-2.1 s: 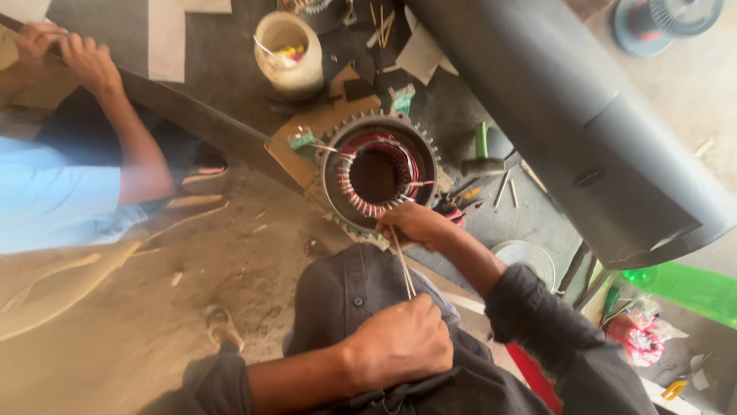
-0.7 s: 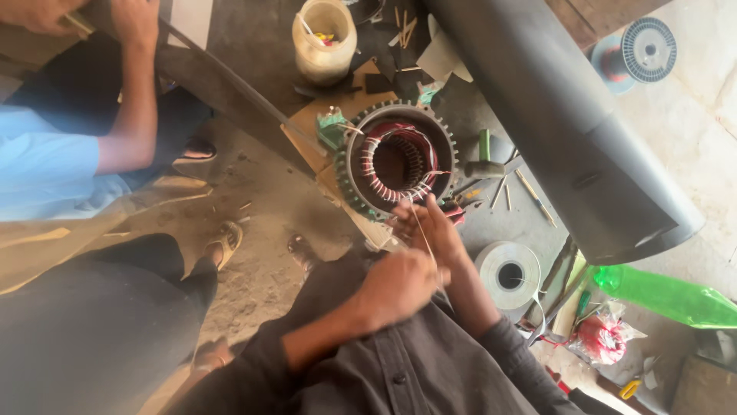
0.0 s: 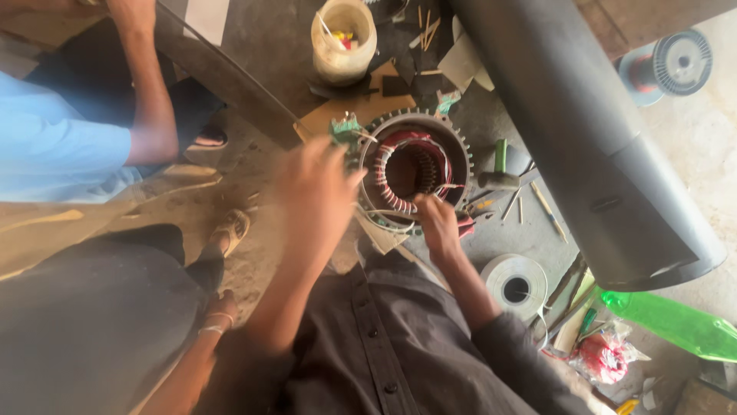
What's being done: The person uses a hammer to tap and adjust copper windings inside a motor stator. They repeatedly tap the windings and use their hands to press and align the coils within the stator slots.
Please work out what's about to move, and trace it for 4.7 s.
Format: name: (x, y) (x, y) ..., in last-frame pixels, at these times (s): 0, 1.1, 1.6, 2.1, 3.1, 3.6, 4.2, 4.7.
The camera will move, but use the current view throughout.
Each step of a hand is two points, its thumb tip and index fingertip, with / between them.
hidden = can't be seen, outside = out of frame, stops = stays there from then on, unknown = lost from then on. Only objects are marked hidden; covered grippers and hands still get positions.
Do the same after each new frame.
white lacing string: (386, 214) (394, 226) (409, 224) (409, 225) (419, 218) (432, 212) (424, 206) (427, 206)
left hand: (365, 183)/(346, 153) (393, 196)/(395, 137) (419, 210)/(390, 141) (420, 215)/(395, 149) (422, 211)/(392, 140) (424, 214)/(394, 141) (420, 211)/(394, 142) (420, 209)/(395, 142)
right hand: (423, 195)/(417, 203) (402, 171)/(407, 191) (415, 225)/(415, 234) (409, 240)/(410, 245) (415, 195)/(427, 194) (444, 216)/(453, 211) (424, 208)/(426, 211) (424, 202)/(428, 209)

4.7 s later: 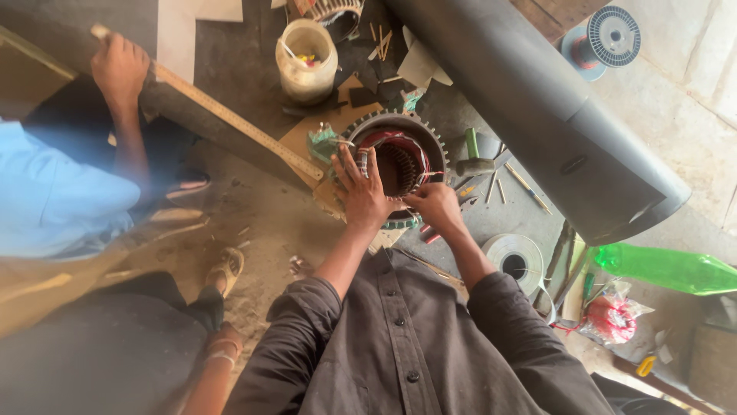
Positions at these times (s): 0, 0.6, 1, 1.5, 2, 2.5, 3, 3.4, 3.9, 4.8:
white lacing string: (412, 201) (413, 204) (415, 210) (418, 212) (416, 203) (428, 198) (435, 201) (436, 199) (436, 199) (420, 200)
right hand: (409, 197)/(413, 203) (422, 210)/(426, 203) (414, 194)/(412, 197) (432, 209)/(441, 203) (412, 197)/(417, 187) (451, 190)/(454, 185) (413, 227)/(419, 220) (416, 227)/(419, 223) (409, 239)/(411, 235) (433, 194)/(428, 191)

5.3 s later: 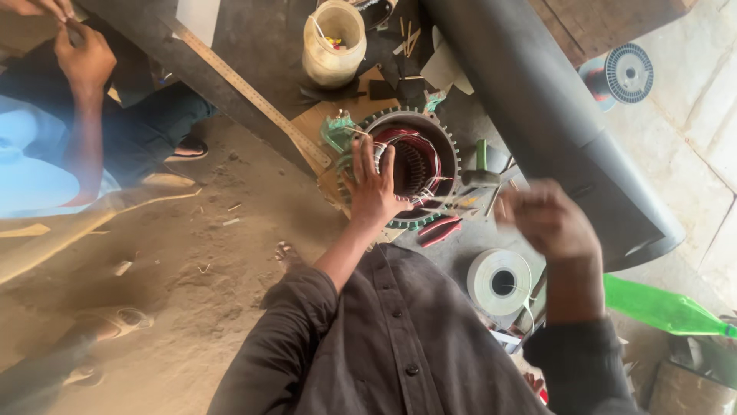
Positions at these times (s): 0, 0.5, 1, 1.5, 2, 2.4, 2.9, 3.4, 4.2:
green finned motor stator with copper windings: (404, 166) (404, 166) (404, 166) (404, 166) (404, 166) (397, 176) (397, 212) (389, 204) (393, 176)
white lacing string: (443, 205) (410, 225) (417, 210) (417, 214) (426, 217) (418, 229) (420, 299) (387, 298) (367, 211)
left hand: (412, 209)/(392, 149) (407, 209)/(405, 201) (410, 207)/(411, 198) (411, 210)/(404, 181) (366, 175)/(308, 157) (295, 134)/(292, 136) (274, 149)/(312, 163) (338, 81)/(357, 118) (365, 210)/(366, 219)
right hand: (518, 226)/(514, 224) (449, 236)/(453, 225) (426, 208)/(429, 221) (428, 164)/(432, 176) (455, 206)/(447, 216) (448, 230)/(442, 229) (446, 282)/(441, 280) (391, 285)/(390, 283) (347, 235)/(354, 241)

